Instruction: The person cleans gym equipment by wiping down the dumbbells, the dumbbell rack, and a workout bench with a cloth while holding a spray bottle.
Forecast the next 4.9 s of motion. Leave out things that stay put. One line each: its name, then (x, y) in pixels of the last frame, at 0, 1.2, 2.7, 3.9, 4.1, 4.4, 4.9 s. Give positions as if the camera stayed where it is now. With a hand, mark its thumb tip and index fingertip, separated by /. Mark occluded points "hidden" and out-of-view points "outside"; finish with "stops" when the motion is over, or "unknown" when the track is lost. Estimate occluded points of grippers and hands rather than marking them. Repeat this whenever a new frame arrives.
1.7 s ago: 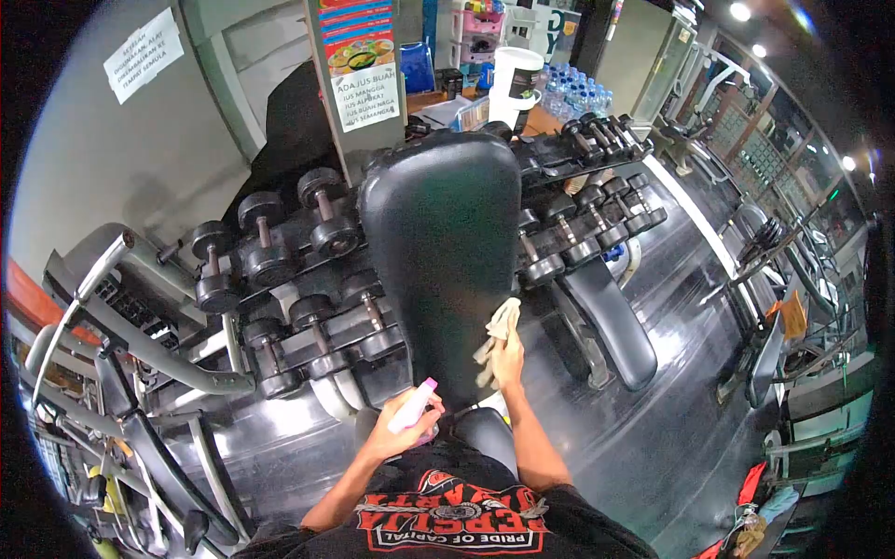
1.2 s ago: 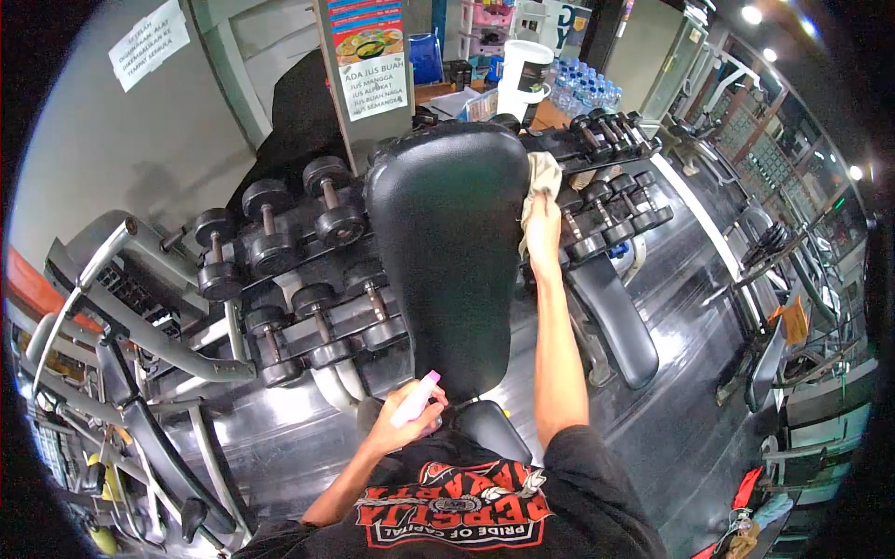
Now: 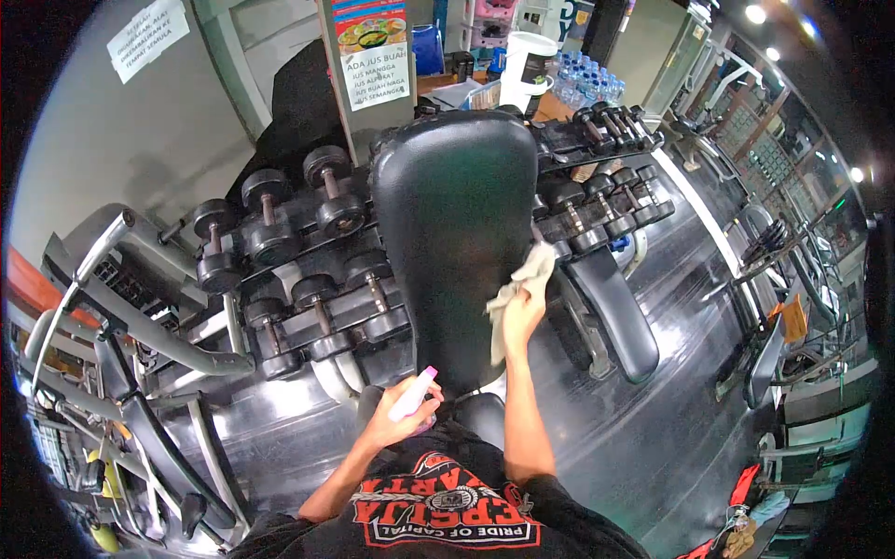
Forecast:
beige cleaning cloth: (520, 286) (470, 334) (435, 335) (539, 450) (542, 445) (545, 441) (538, 428)
small spray bottle with pink top: (413, 395) (389, 391) (380, 423) (428, 469) (431, 471) (459, 473) (441, 470)
left hand: (436, 403)/(437, 395) (414, 396)/(413, 388) (403, 428)/(401, 419) (442, 472)/(439, 470) (439, 475)/(435, 474) (465, 476)/(461, 472) (450, 466)/(447, 465)
right hand: (519, 287)/(519, 277) (475, 340)/(478, 313) (450, 349)/(434, 328) (547, 449)/(553, 430) (550, 446)/(554, 429) (553, 441)/(557, 422) (549, 427)/(551, 409)

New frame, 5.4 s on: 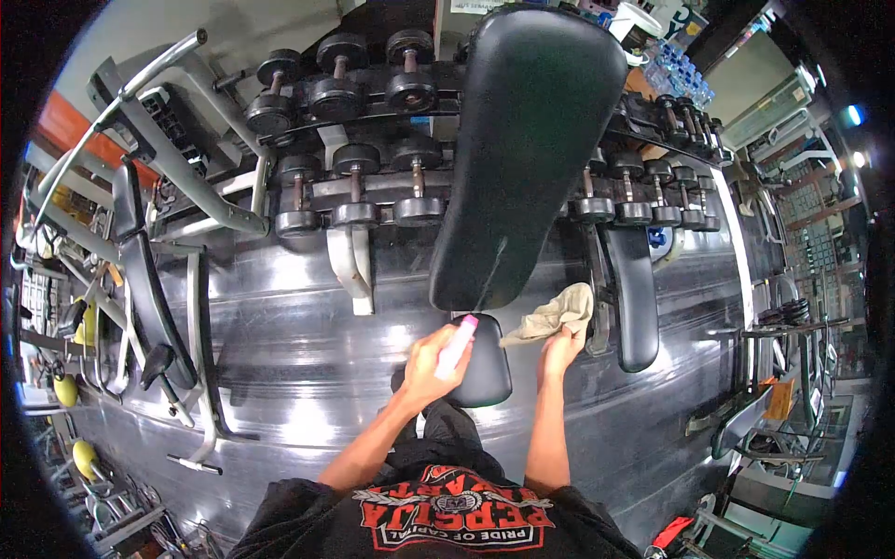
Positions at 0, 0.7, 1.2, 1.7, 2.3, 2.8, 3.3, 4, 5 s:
beige cleaning cloth: (559, 312) (479, 143) (485, 244) (503, 203) (530, 150) (520, 191) (573, 215) (561, 237) (552, 230)
small spray bottle with pink top: (456, 347) (449, 363) (418, 367) (418, 377) (418, 370) (417, 375) (448, 370) (441, 367) (456, 368)
left hand: (467, 343)/(465, 336) (464, 363)/(464, 356) (432, 368)/(432, 358) (432, 379)/(432, 371) (438, 372)/(439, 364) (439, 373)/(441, 366) (467, 367)/(468, 362) (461, 365)/(460, 361) (472, 372)/(473, 364)
right hand: (570, 316)/(576, 304) (495, 168)/(485, 139) (505, 246)/(499, 216) (510, 220)/(508, 191) (543, 171)/(561, 132) (521, 214)/(525, 183) (568, 223)/(592, 206) (562, 236)/(581, 228) (547, 227)/(549, 217)

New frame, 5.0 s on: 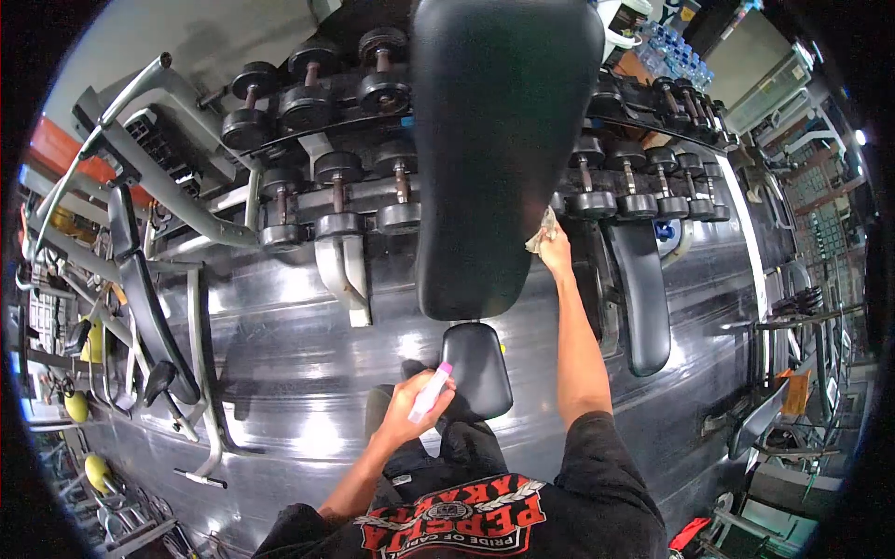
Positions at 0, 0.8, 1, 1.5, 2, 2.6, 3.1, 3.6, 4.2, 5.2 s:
beige cleaning cloth: (544, 231) (465, 260) (493, 214) (438, 266) (429, 201) (405, 133) (416, 244) (430, 193) (441, 293) (493, 212)
small spray bottle with pink top: (431, 393) (375, 390) (356, 392) (332, 394) (321, 390) (319, 384) (317, 398) (369, 407) (399, 420) (428, 417)
left hand: (449, 396)/(449, 388) (393, 391)/(394, 383) (375, 395)/(376, 386) (349, 399)/(348, 390) (338, 393)/(338, 384) (336, 387)/(335, 380) (332, 400)/(332, 393) (384, 409)/(383, 401) (415, 421)/(414, 414) (443, 417)/(442, 410)
right hand: (539, 227)/(541, 216) (462, 283)/(469, 255) (479, 235)/(498, 208) (442, 293)/(438, 260) (440, 232)/(421, 197) (407, 166)/(398, 130) (410, 260)/(418, 245) (438, 223)/(422, 200) (462, 307)/(437, 300) (499, 237)/(486, 215)

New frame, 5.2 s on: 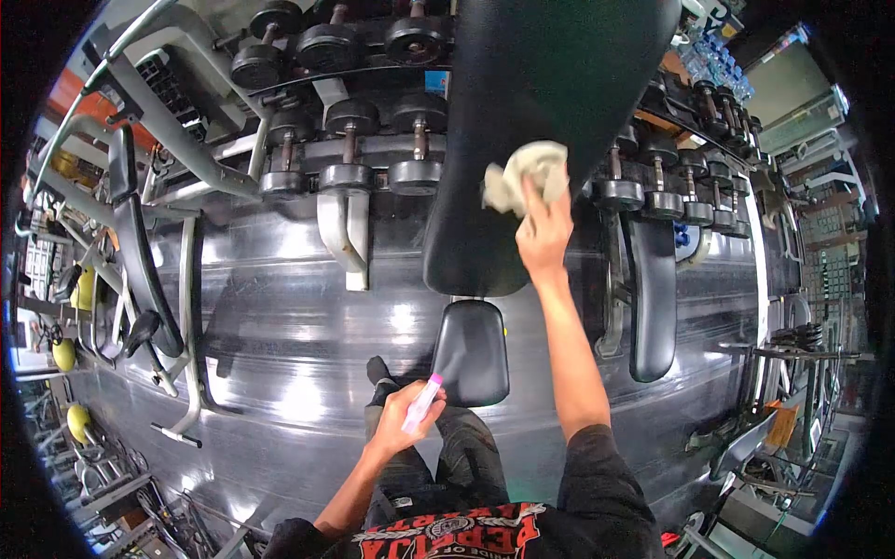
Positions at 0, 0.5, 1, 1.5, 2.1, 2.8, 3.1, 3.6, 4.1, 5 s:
beige cleaning cloth: (529, 175) (503, 275) (553, 179) (560, 247) (529, 268) (563, 235) (545, 246) (447, 218) (428, 150) (430, 250)
small spray bottle with pink top: (422, 402) (420, 401) (402, 388) (401, 388) (409, 382) (397, 385) (368, 384) (306, 379) (280, 376) (319, 377)
left hand: (440, 404)/(439, 396) (439, 401)/(440, 396) (423, 386)/(424, 379) (424, 389)/(424, 384) (433, 381)/(433, 375) (421, 386)/(422, 379) (389, 387)/(391, 378) (326, 382)/(327, 375) (298, 378)/(299, 372) (336, 384)/(338, 376)
right hand: (531, 205)/(521, 176) (505, 294)/(505, 268) (549, 212)/(551, 178) (553, 261)/(567, 249) (523, 285)/(531, 261) (559, 240)/(572, 223) (539, 252)/(552, 240) (442, 250)/(435, 222) (436, 185)/(420, 154) (435, 274)/(430, 262)

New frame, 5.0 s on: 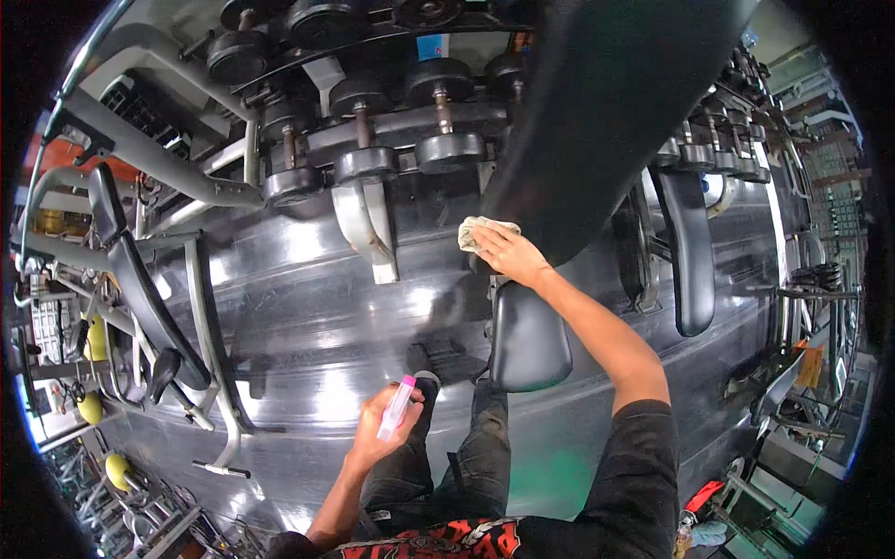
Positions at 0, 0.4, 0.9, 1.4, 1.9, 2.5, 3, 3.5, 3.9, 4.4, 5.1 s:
beige cleaning cloth: (482, 232) (567, 237) (668, 190) (542, 200) (616, 234) (576, 257) (576, 253) (538, 270) (561, 231) (557, 238) (550, 243)
small spray bottle with pink top: (396, 407) (446, 403) (494, 397) (471, 401) (482, 403) (522, 405) (501, 416) (482, 419) (476, 425) (459, 426) (465, 418)
left hand: (418, 410)/(418, 400) (463, 400)/(465, 394) (512, 396)/(511, 388) (492, 400)/(492, 389) (500, 401)/(501, 393) (539, 402)/(538, 392) (516, 409)/(517, 402) (499, 413)/(500, 403) (493, 420)/(493, 411) (473, 420)/(474, 411) (483, 412)/(481, 404)
right hand: (492, 259)/(483, 245) (579, 257)/(566, 247) (676, 211)/(672, 187) (538, 226)/(535, 204) (611, 246)/(621, 234) (567, 265)/(575, 253) (579, 252)/(581, 248) (544, 267)/(550, 259) (547, 254)/(558, 232) (544, 246)/(556, 234) (537, 256)/(545, 243)

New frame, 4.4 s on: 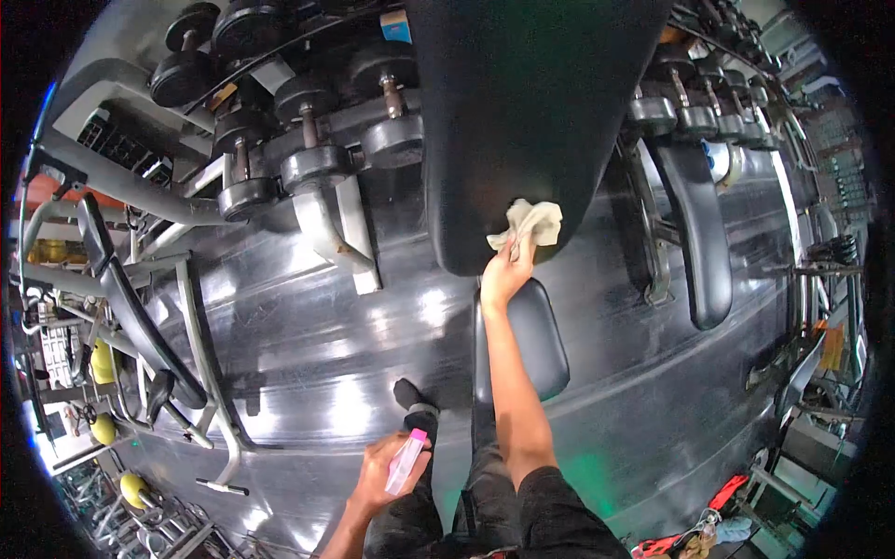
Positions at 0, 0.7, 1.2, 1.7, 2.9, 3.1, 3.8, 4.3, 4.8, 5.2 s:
beige cleaning cloth: (529, 225) (523, 232) (536, 231) (516, 259) (449, 305) (480, 239) (429, 299) (414, 224) (471, 282) (519, 270)
small spray bottle with pink top: (406, 461) (412, 452) (423, 445) (417, 440) (365, 465) (379, 469) (378, 475) (371, 467) (371, 462) (401, 458)
left hand: (424, 454)/(424, 445) (434, 446)/(432, 436) (444, 438)/(440, 428) (440, 433)/(436, 424) (385, 462)/(383, 452) (398, 464)/(395, 456) (397, 467)/(393, 458) (388, 461)/(383, 453) (387, 456)/(383, 447) (418, 452)/(415, 444)
right hand: (513, 237)/(526, 220) (508, 250)/(517, 234) (517, 241)/(522, 226) (519, 258)/(523, 248) (476, 296)/(478, 285) (477, 259)/(483, 239) (457, 271)/(454, 265) (419, 247)/(416, 226) (480, 297)/(473, 284) (539, 276)/(527, 265)

